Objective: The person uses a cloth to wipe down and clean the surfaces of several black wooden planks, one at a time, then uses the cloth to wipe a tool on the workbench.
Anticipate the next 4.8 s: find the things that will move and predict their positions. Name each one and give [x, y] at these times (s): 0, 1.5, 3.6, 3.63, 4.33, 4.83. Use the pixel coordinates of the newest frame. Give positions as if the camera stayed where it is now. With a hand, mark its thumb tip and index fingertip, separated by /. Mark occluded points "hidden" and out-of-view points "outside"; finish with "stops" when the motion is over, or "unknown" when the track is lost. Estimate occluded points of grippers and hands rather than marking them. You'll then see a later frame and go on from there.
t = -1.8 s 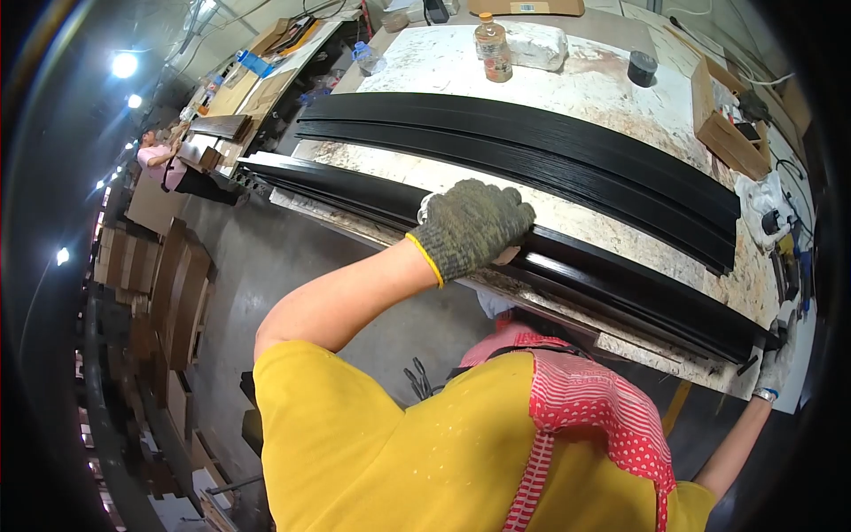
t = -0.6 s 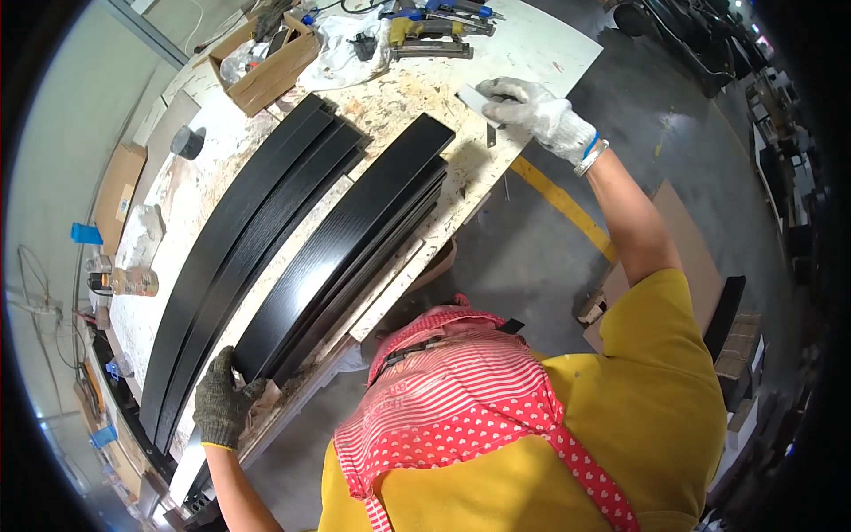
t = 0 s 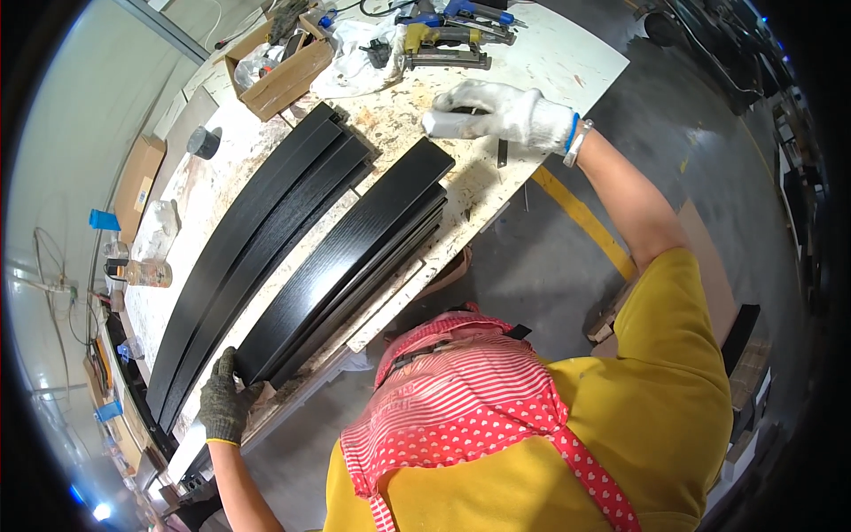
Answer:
long black wooden plank: [306, 282] [305, 284] [256, 345] [256, 344] [225, 400] [223, 398]
stained white cloth: [261, 395] [262, 396] [222, 446] [221, 445] [223, 437] [205, 464]
folded sandpaper piece: [449, 125] [446, 136] [387, 232] [386, 235] [250, 398] [229, 427]
left hand: [258, 387]/[231, 350] [259, 388]/[231, 352] [216, 442]/[190, 418] [216, 440]/[190, 416] [215, 435]/[189, 411] [199, 459]/[179, 439]
right hand: [461, 133]/[439, 104] [466, 131]/[438, 117] [390, 245]/[401, 228] [378, 257]/[386, 242] [265, 400]/[257, 388] [241, 430]/[235, 421]

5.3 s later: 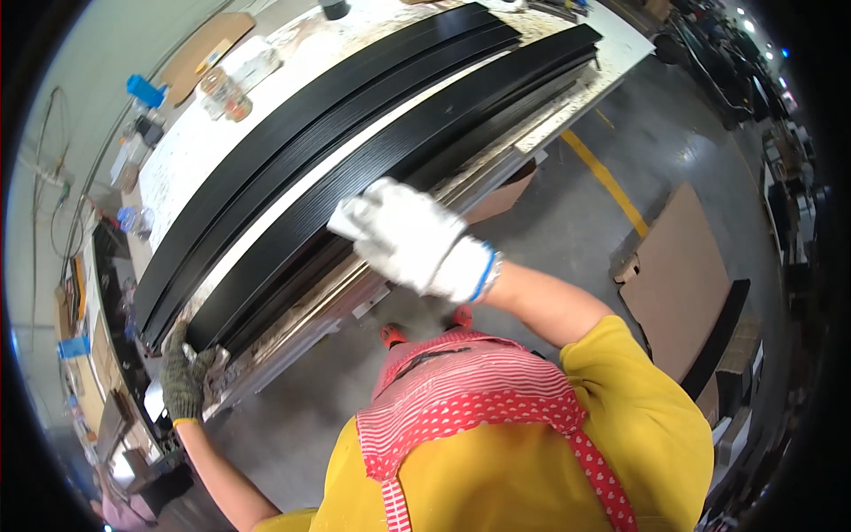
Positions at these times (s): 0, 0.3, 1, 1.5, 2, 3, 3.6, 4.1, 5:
long black wooden plank: [340, 186] [300, 221] [266, 252] [215, 309] [174, 363] [160, 377] [161, 376] [164, 372] [167, 372]
stained white cloth: [213, 363] [220, 360] [191, 399] [189, 393] [180, 410] [175, 427] [178, 428] [176, 427] [175, 421]
folded sandpaper piece: [347, 219] [335, 223] [232, 331] [240, 310] [190, 372] [153, 413] [156, 408] [163, 404] [247, 317]
left hand: [209, 355]/[181, 324] [215, 350]/[185, 318] [185, 392]/[160, 363] [185, 387]/[159, 358] [175, 407]/[152, 377] [168, 417]/[150, 401] [170, 422]/[153, 403] [168, 417]/[145, 393] [163, 415]/[149, 393]
right hand: [380, 219]/[365, 198] [349, 240]/[342, 229] [261, 331]/[256, 325] [258, 319]/[251, 306] [206, 375]/[193, 368] [165, 423]/[154, 416] [170, 418]/[160, 407] [176, 414]/[169, 402] [249, 325]/[248, 319]

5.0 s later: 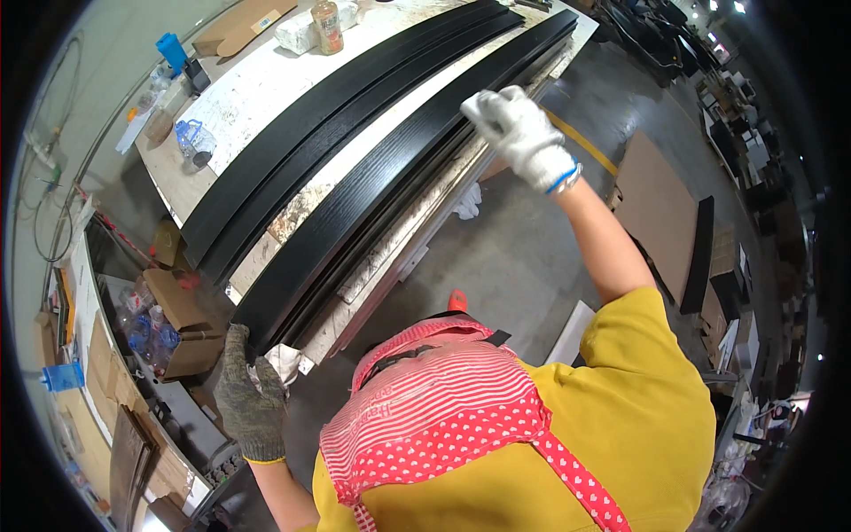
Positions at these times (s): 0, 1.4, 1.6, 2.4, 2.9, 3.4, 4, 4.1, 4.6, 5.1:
long black wooden plank: [412, 136] [494, 61] [497, 61] [383, 163] [370, 174] [385, 148] [393, 150] [399, 144] [384, 168] [392, 155]
stained white cloth: [281, 364] [310, 323] [309, 314] [346, 293] [345, 287] [346, 286] [346, 290] [347, 290] [343, 293] [341, 296]
folded sandpaper piece: [473, 110] [514, 68] [555, 40] [240, 312] [215, 336] [223, 307] [243, 280] [225, 318] [211, 309] [262, 261]
left hand: [256, 363]/[232, 326] [276, 317]/[253, 297] [279, 313]/[254, 296] [336, 304]/[299, 283] [334, 295]/[308, 278] [338, 289]/[307, 274] [346, 289]/[315, 283] [349, 287]/[317, 281] [342, 288]/[311, 277] [338, 300]/[309, 283]
right hand: [470, 122]/[469, 116] [530, 75]/[527, 58] [552, 43]/[553, 39] [252, 294]/[239, 302] [223, 333]/[216, 326] [229, 313]/[227, 296] [249, 281]/[247, 270] [239, 316]/[231, 304] [224, 315]/[217, 308] [268, 259]/[272, 246]

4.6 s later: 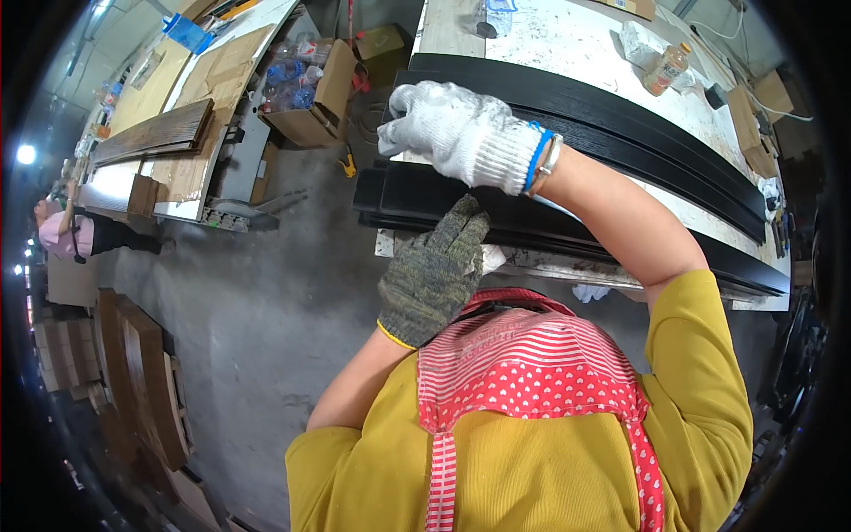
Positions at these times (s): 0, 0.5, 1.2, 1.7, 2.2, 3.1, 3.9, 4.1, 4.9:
long black wooden plank: [612, 229] [628, 230] [664, 241] [699, 250] [730, 260] [744, 266] [729, 259] [720, 258] [744, 266]
stained white cloth: [489, 259] [484, 259] [453, 261] [595, 266] [688, 273] [727, 283] [727, 293] [759, 253] [731, 258]
folded sandpaper piece: [391, 140] [472, 165] [693, 225] [727, 238] [755, 249] [779, 264] [790, 265] [785, 253] [782, 251]
left hand: [493, 256]/[485, 221] [478, 258]/[478, 221] [433, 245]/[446, 214] [604, 242]/[613, 219] [699, 259]/[700, 244] [732, 272]/[728, 263] [734, 267]/[726, 254] [768, 233]/[767, 217] [731, 265]/[730, 251]
right hand: [396, 157]/[395, 143] [480, 172]/[490, 166] [691, 228]/[691, 227] [725, 253]/[723, 245] [755, 255]/[753, 254] [777, 269]/[776, 268] [789, 269]/[791, 262] [785, 262]/[789, 252] [783, 258]/[783, 248]

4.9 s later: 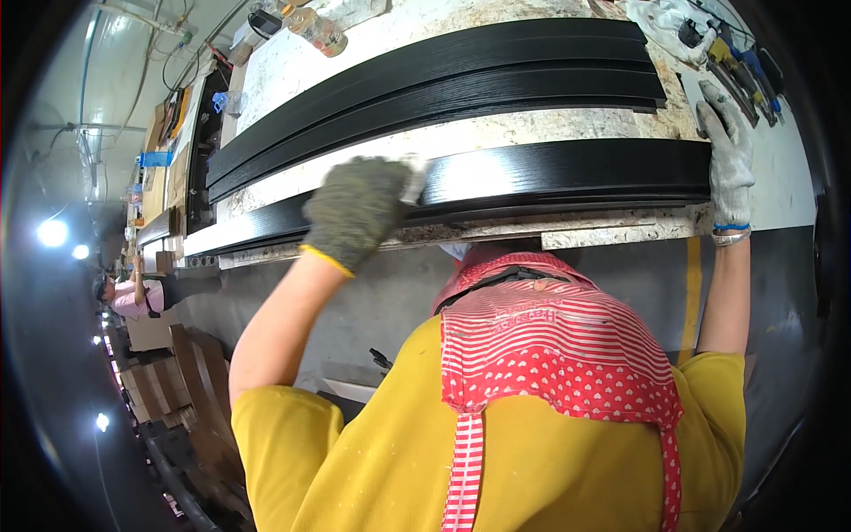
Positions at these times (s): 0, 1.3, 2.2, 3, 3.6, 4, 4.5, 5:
long black wooden plank: [445, 180] [406, 188] [492, 157] [497, 149] [387, 175] [408, 188] [451, 181] [492, 154]
stained white cloth: [410, 180] [483, 170] [320, 207] [316, 185] [271, 204] [282, 244] [331, 219] [313, 216]
folded sandpaper piece: [697, 96] [714, 104] [766, 125] [739, 109] [759, 125] [761, 147] [762, 161] [741, 157]
left hand: [400, 193]/[403, 172] [480, 175]/[465, 169] [325, 221]/[323, 173] [321, 207]/[330, 176] [342, 195]/[329, 178] [343, 225]/[339, 204] [339, 224]/[331, 189] [321, 221]/[310, 176]
right hand: [704, 109]/[703, 90] [730, 136]/[717, 100] [776, 135]/[772, 123] [747, 108]/[743, 96] [764, 133]/[759, 116] [760, 164]/[766, 144] [763, 200]/[767, 183] [747, 180]/[749, 146]

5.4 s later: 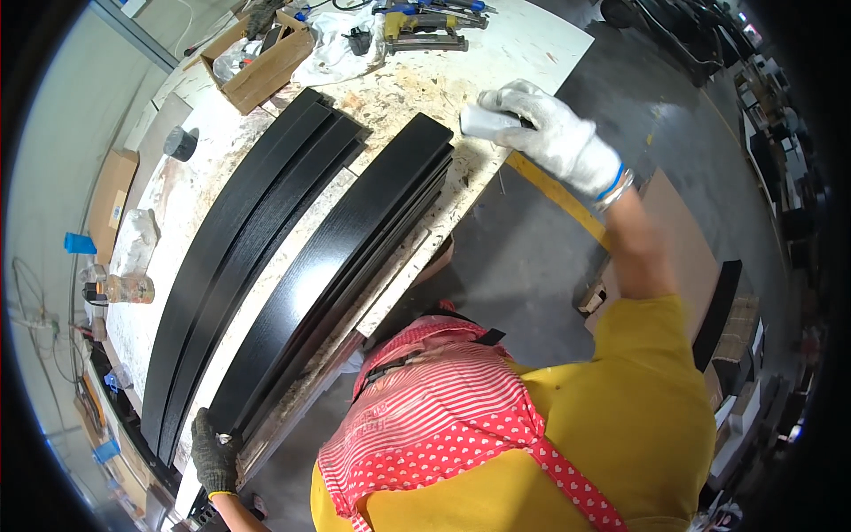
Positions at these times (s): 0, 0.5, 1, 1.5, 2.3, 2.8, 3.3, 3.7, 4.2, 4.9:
long black wooden plank: [295, 290] [291, 289] [275, 301] [272, 298] [246, 312] [242, 341] [245, 346] [238, 378] [238, 378] [259, 377]
stained white cloth: [225, 439] [223, 436] [224, 433] [211, 441] [209, 451] [211, 464] [206, 483] [232, 492] [263, 491] [234, 477]
folded sandpaper piece: [485, 124] [427, 172] [404, 190] [359, 239] [333, 274] [279, 358] [291, 390] [341, 342] [314, 297] [397, 160]
left hand: [232, 437]/[200, 412] [232, 437]/[200, 410] [233, 436]/[202, 407] [222, 445]/[187, 420] [215, 447]/[187, 427] [206, 455]/[185, 441] [178, 477]/[173, 466] [209, 482]/[205, 472] [256, 485]/[249, 478] [231, 464]/[225, 466]
right hand: [499, 141]/[487, 110] [429, 210]/[426, 176] [410, 220]/[418, 191] [351, 285]/[345, 256] [333, 292]/[333, 281] [287, 374]/[276, 365] [298, 391]/[281, 380] [373, 374]/[348, 337] [322, 304]/[314, 271] [420, 185]/[410, 150]

